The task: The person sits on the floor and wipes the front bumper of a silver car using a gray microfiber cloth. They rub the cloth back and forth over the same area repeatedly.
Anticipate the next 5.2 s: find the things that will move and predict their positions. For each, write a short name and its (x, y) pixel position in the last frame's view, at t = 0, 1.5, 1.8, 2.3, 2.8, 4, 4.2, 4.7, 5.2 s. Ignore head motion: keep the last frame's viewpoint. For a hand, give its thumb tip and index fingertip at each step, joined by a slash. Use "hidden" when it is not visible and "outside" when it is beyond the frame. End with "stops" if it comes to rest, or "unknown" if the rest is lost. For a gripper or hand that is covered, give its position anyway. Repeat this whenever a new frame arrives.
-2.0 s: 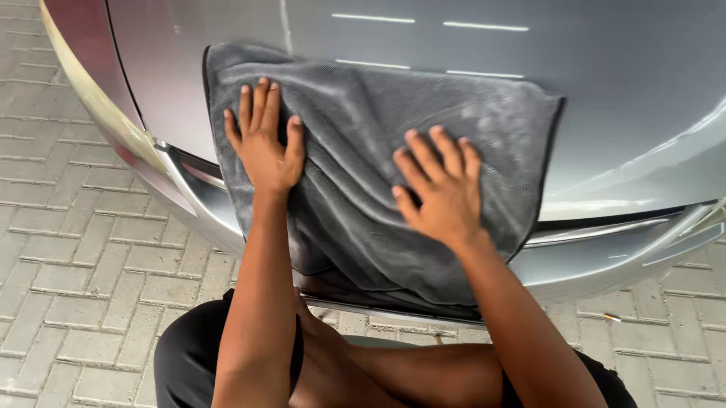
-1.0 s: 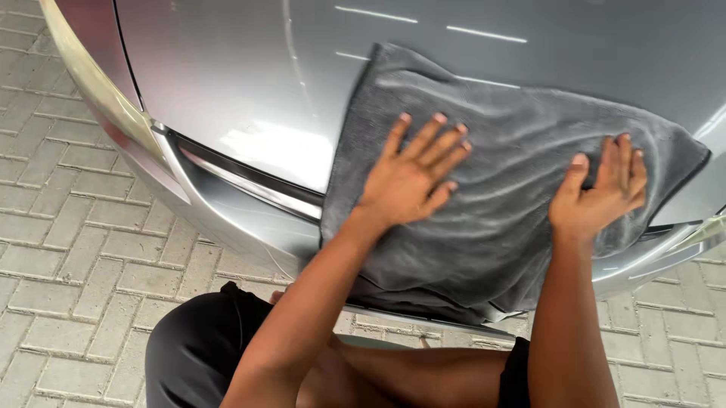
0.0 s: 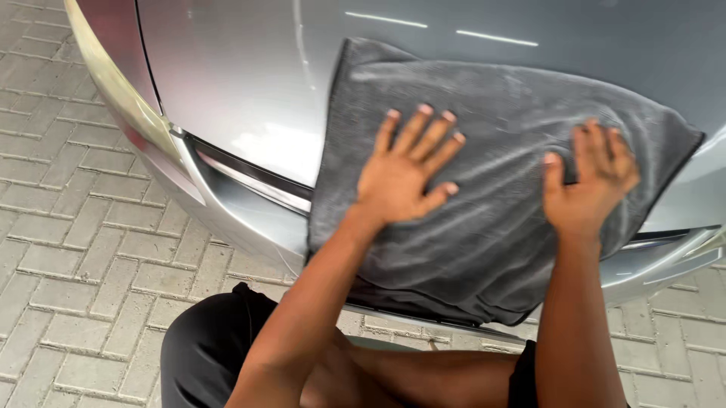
gray microfiber cloth: (482, 181) (512, 192) (518, 196) (392, 180) (472, 179) (420, 170) (477, 176) (498, 183) (388, 176)
left hand: (456, 188)/(462, 135) (480, 214)/(496, 169) (480, 200)/(494, 160) (303, 108)/(277, 77) (448, 176)/(448, 129) (347, 115)/(334, 80) (452, 176)/(450, 129) (453, 164)/(455, 120) (301, 108)/(278, 74)
right hand: (550, 155)/(574, 128) (588, 151)/(607, 137) (618, 162)/(634, 148) (393, 201)/(399, 174) (521, 155)/(551, 129) (448, 169)/(477, 138) (522, 156)/(564, 129) (560, 155)/(601, 138) (402, 192)/(417, 158)

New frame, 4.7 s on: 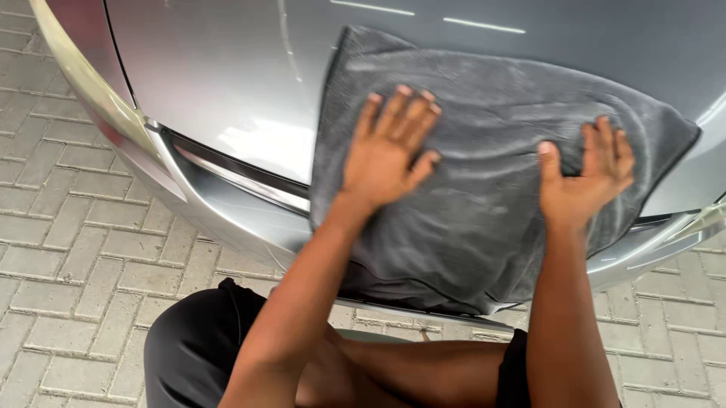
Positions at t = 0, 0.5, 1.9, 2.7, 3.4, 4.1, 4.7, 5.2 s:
gray microfiber cloth: (482, 172) (371, 169) (365, 171) (497, 182) (368, 169) (506, 183) (381, 160) (461, 162)
left hand: (436, 154)/(437, 109) (278, 100)/(252, 64) (263, 102)/(236, 73) (459, 182)/(469, 142) (269, 105)/(246, 72) (464, 203)/(483, 166) (306, 105)/(296, 75) (440, 169)/(438, 110)
right hand: (543, 143)/(583, 124) (385, 185)/(399, 149) (374, 198)/(372, 167) (585, 146)/(616, 129) (391, 182)/(393, 153) (576, 153)/(608, 133) (395, 171)/(411, 136) (522, 145)/(554, 113)

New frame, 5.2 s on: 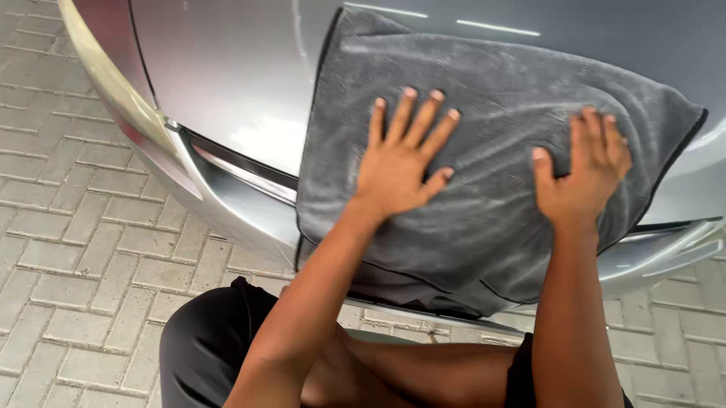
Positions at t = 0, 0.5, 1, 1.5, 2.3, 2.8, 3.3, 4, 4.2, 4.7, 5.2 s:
gray microfiber cloth: (476, 164) (474, 168) (404, 159) (493, 169) (389, 162) (467, 161) (474, 164) (385, 175) (439, 160) (504, 178) (380, 167)
left hand: (455, 171)/(455, 112) (438, 148)/(444, 104) (345, 120)/(341, 86) (465, 177)/(477, 150) (337, 116)/(314, 69) (446, 167)/(444, 108) (446, 153)/(446, 104) (310, 103)/(276, 71) (400, 129)/(378, 79) (476, 185)/(484, 139) (304, 97)/(283, 64)
right hand: (538, 148)/(572, 117) (557, 146)/(588, 126) (419, 172)/(432, 143) (561, 152)/(581, 135) (387, 197)/(394, 151) (511, 147)/(539, 109) (526, 149)/(569, 114) (396, 188)/(400, 146) (479, 155)/(498, 115) (585, 154)/(631, 132) (390, 192)/(396, 151)

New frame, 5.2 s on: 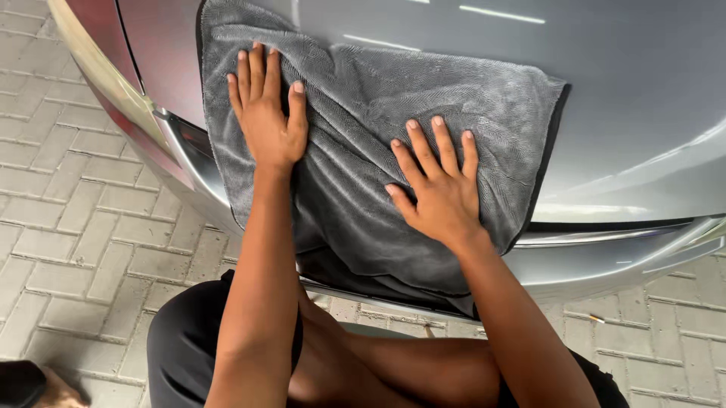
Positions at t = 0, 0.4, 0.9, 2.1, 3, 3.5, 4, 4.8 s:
gray microfiber cloth: (377, 159) (442, 152) (503, 175) (514, 178) (380, 153) (497, 161) (475, 154) (435, 148)
left hand: (297, 84)/(274, 49) (396, 113)/(377, 64) (470, 169)/(485, 126) (484, 205)/(508, 164) (299, 88)/(271, 51) (470, 196)/(492, 167) (423, 130)/(429, 91) (381, 120)/(377, 76)
right hand: (387, 184)/(393, 142) (495, 139)/(523, 100) (599, 145)/(643, 123) (634, 148)/(665, 130) (394, 177)/(397, 148) (595, 138)/(623, 116) (563, 141)/(590, 117) (494, 136)/(508, 110)

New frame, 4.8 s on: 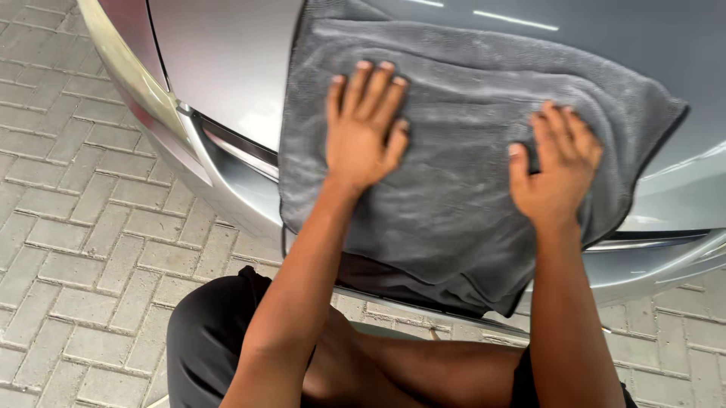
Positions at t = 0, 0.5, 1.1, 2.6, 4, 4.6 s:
gray microfiber cloth: (456, 153) (502, 161) (409, 154) (427, 154) (437, 156) (512, 169)
left hand: (405, 124)/(403, 81) (456, 139)/(461, 97) (324, 90)/(304, 52) (353, 96)/(329, 55) (373, 104)/(356, 61) (474, 158)/(480, 114)
right hand: (516, 144)/(531, 119) (590, 148)/(613, 128) (434, 171)/(437, 148) (466, 155)/(477, 130) (479, 152)/(494, 127) (603, 147)/(630, 126)

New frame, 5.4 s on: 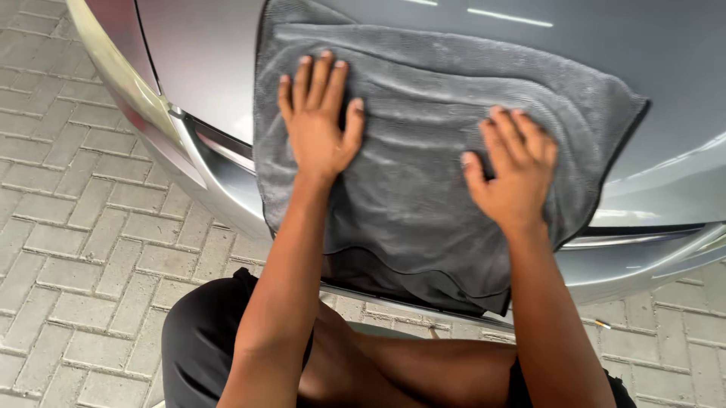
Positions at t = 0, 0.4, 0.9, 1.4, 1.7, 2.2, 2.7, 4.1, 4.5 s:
gray microfiber cloth: (429, 154) (508, 164) (457, 153) (424, 152) (485, 152) (468, 152) (415, 153) (399, 160) (498, 159)
left hand: (359, 102)/(344, 63) (481, 190)/(493, 154) (393, 102)/(377, 59) (349, 96)/(332, 58) (459, 164)/(463, 116) (409, 112)/(397, 68) (337, 93)/(312, 55) (317, 90)/(288, 54) (470, 168)/(474, 121)
right hand: (468, 152)/(482, 124) (607, 145)/(636, 125) (501, 148)/(520, 124) (460, 152)/(473, 127) (559, 138)/(585, 114) (526, 144)/(547, 121) (444, 161)/(455, 134) (417, 176)/(419, 150) (574, 141)/(598, 119)

